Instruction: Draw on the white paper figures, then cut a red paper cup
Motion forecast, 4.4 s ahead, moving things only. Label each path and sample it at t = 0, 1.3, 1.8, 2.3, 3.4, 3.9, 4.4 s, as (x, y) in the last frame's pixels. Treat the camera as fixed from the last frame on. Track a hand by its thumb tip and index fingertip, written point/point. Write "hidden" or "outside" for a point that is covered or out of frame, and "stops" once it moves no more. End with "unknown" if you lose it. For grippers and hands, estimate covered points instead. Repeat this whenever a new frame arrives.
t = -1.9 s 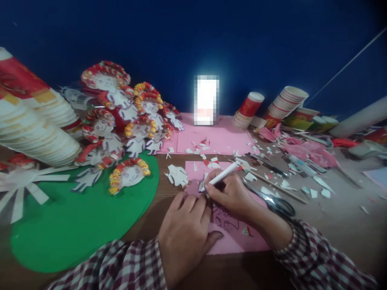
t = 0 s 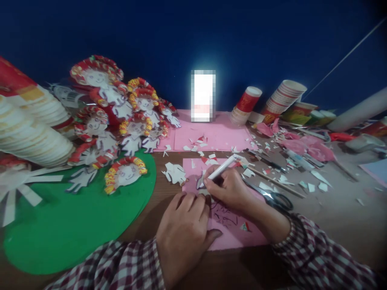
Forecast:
right hand: (207, 181)/(206, 184) (208, 176)/(207, 180) (208, 175)/(209, 180) (209, 173)/(209, 174) (209, 175)/(209, 177) (209, 176)/(211, 181) (209, 176)/(209, 178)

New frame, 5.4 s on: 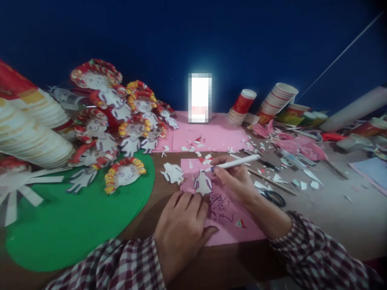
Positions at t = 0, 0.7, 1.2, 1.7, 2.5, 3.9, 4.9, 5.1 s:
white marker pen: (233, 164) (228, 181) (227, 180) (227, 181) (226, 182) (225, 182) (224, 183) (227, 180)
left hand: (215, 226)/(207, 202) (218, 231)/(205, 203) (218, 230)/(205, 204) (218, 231)/(206, 203) (218, 230)/(205, 203) (219, 233)/(205, 206) stops
right hand: (215, 167)/(213, 165) (210, 185)/(213, 188) (209, 186)/(210, 187) (209, 186)/(210, 188) (208, 187)/(209, 188) (207, 187)/(208, 189) (206, 188)/(208, 190) (208, 186)/(210, 188)

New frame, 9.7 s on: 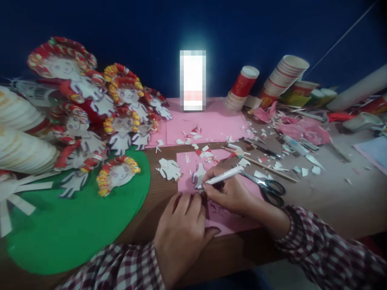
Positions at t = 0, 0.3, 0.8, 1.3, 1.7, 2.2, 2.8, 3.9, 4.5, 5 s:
white marker pen: (223, 176) (223, 176) (226, 174) (229, 170) (229, 172) stops

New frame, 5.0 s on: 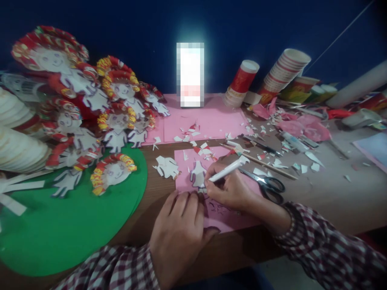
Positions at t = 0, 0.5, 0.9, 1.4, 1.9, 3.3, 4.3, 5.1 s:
white marker pen: (226, 171) (225, 172) (225, 171) (243, 156) (259, 161) hidden (283, 251) (251, 235)
left hand: (219, 226)/(201, 199) (218, 226)/(200, 203) (219, 227)/(200, 202) (217, 224)/(202, 199) (214, 234)/(203, 210) unknown
right hand: (207, 184)/(209, 184) (208, 186)/(209, 186) (207, 186)/(209, 187) (217, 165)/(220, 166) (234, 165)/(228, 158) unknown

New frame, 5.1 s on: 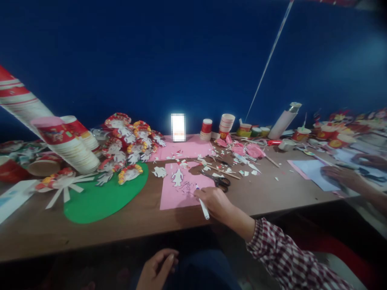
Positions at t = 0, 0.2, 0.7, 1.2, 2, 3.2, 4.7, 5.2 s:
white marker pen: (203, 205) (202, 208) (202, 206) (202, 207) (204, 204) (212, 158) (191, 171) (190, 170)
left hand: (175, 253)/(178, 254) (177, 258)/(180, 259) (175, 265)/(178, 264) (174, 268)/(178, 266) (172, 269)/(176, 267) (176, 168)/(179, 168) (178, 177)/(179, 177) (178, 177)/(179, 177)
right hand: (201, 199)/(198, 199) (202, 201)/(199, 200) (200, 199)/(197, 198) (201, 199)/(198, 199) (201, 198)/(197, 199) (201, 158)/(199, 157) (179, 177)/(180, 178) (180, 176)/(181, 178)

